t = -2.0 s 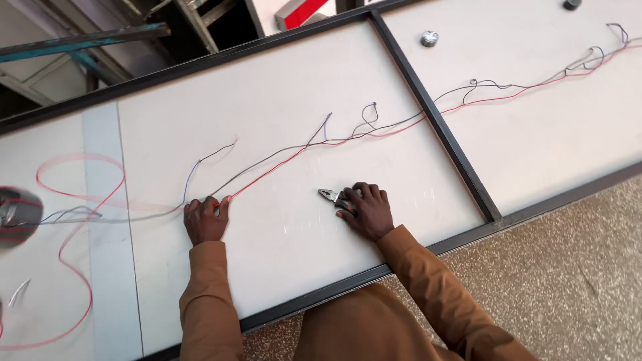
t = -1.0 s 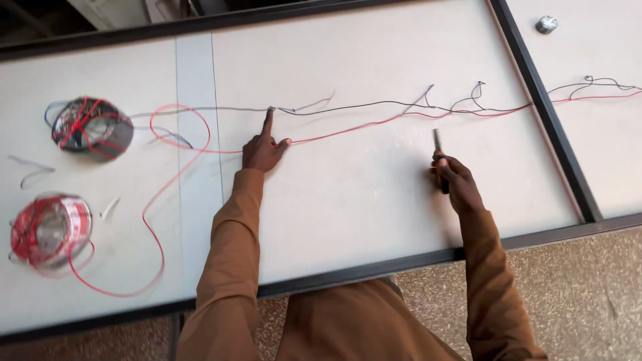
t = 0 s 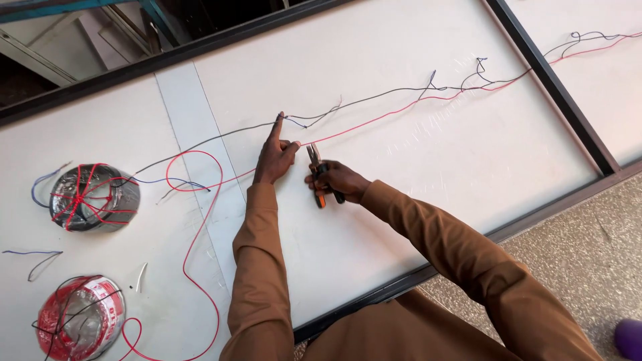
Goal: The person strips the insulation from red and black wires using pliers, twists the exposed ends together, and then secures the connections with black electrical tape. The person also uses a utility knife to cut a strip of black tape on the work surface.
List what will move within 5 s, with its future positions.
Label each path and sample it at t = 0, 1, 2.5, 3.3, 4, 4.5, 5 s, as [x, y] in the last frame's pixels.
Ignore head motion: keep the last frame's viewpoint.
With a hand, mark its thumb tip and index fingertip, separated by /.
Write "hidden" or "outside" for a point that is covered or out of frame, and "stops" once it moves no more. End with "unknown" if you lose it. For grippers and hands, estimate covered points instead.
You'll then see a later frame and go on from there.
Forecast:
pliers with black and orange handles: [320, 175] [330, 180] [343, 174] [363, 209] stops
long red wire: [304, 144] [314, 165] [336, 165] [312, 156] [327, 170] stops
long black wire: [309, 117] [316, 148] [328, 158] [304, 135] [320, 149] stops
left hand: [296, 146]/[282, 114] [295, 171]/[305, 163] [335, 169]/[335, 172] [308, 159]/[308, 160] [326, 170]/[330, 171] [321, 176]/[328, 172] [325, 175]/[325, 176]
right hand: [317, 183]/[308, 169] [319, 186]/[314, 177] [343, 188]/[336, 173] [313, 155]/[308, 126] [334, 184]/[335, 184] [340, 171]/[327, 168] [342, 176]/[330, 170]

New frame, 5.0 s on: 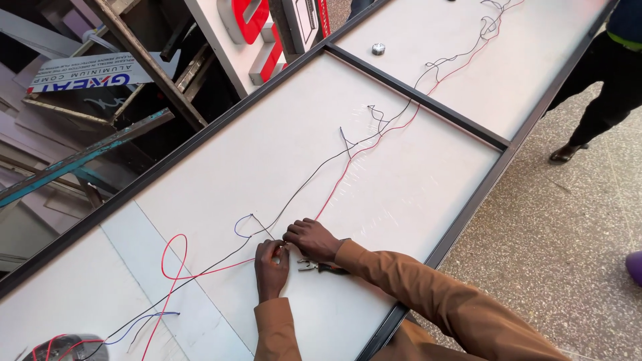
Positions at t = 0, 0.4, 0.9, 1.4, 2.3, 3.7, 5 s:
right hand: [301, 240]/[287, 239] [283, 236]/[285, 236] [286, 233]/[284, 237] [291, 250]/[286, 244] [287, 233]/[286, 237] stops

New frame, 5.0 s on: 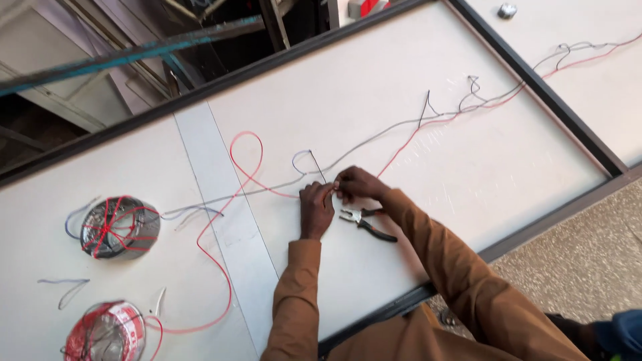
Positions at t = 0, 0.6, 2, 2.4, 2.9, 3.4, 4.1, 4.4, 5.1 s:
right hand: [339, 185]/[334, 191] [336, 186]/[336, 186] [333, 188]/[338, 190] [340, 165]/[341, 166] [329, 185]/[331, 184] [331, 183]/[332, 185] [330, 182]/[329, 187] [332, 172]/[331, 170] [333, 182]/[333, 182]

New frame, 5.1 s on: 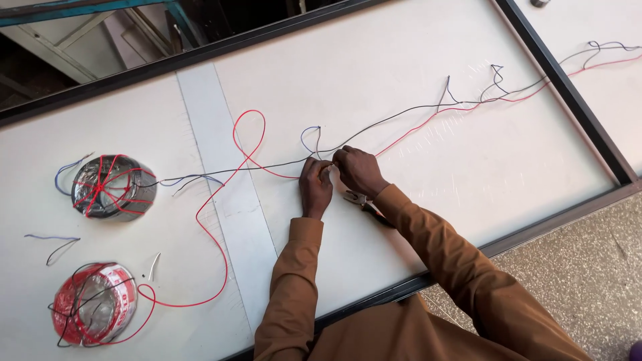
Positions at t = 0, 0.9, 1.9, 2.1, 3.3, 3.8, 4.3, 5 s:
pliers with black and orange handles: [367, 206] [367, 206] [367, 206] [367, 206] [359, 238] [249, 250] [218, 228] [207, 224]
long red wire: [333, 165] [336, 170] [314, 174] [308, 177] [290, 191] [249, 197] [226, 210] [211, 203]
left hand: [326, 166]/[331, 165] [336, 167]/[338, 167] [246, 211]/[236, 223] [194, 238]/[190, 246] [194, 208]/[196, 197] [159, 216]/[169, 207] [162, 210]/[172, 201] [161, 213]/[167, 203]
right hand: [337, 163]/[337, 162] [346, 166]/[345, 169] [348, 151]/[352, 155] [346, 152]/[351, 156] [362, 248]/[341, 240] [247, 264]/[234, 244] [211, 244]/[208, 221] [205, 245]/[197, 223]

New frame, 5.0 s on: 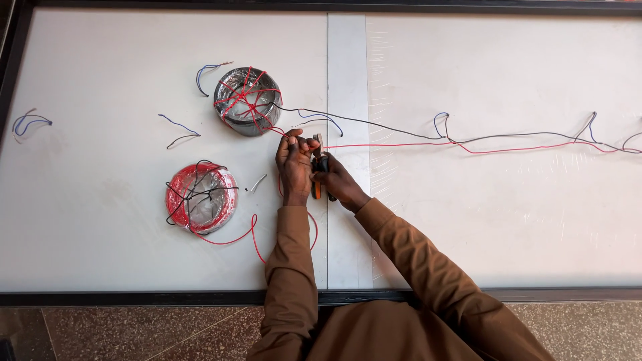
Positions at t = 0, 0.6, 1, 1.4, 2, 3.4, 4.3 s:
pliers with black and orange handles: [318, 164] [321, 163] [336, 163] [346, 158] [341, 172] [337, 231] [337, 231]
long red wire: [336, 146] [334, 151] [349, 150] [357, 145] [352, 158] [374, 169] [361, 156]
left hand: [292, 137]/[300, 130] [286, 138]/[297, 137] [300, 133]/[308, 129] [314, 157]/[296, 158] [333, 161]/[331, 163] [367, 165]/[370, 168] [354, 156]/[357, 156]
right hand: [316, 182]/[312, 160] [319, 173]/[313, 166] [327, 174]/[328, 162] [342, 177]/[339, 158] [337, 185]/[335, 173] [367, 180]/[363, 177] [365, 155]/[360, 151]

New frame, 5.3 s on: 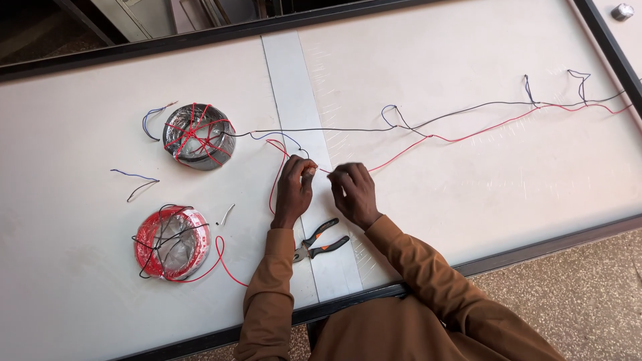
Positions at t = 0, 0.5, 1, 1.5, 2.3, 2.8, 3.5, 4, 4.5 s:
right hand: [334, 177]/[328, 176] [316, 179]/[318, 168] [317, 175]/[316, 177] [320, 160]/[315, 160] [328, 172]/[322, 175] [335, 164]/[330, 161] [324, 178]/[321, 178] [327, 174]/[327, 173] [330, 174]/[331, 168]

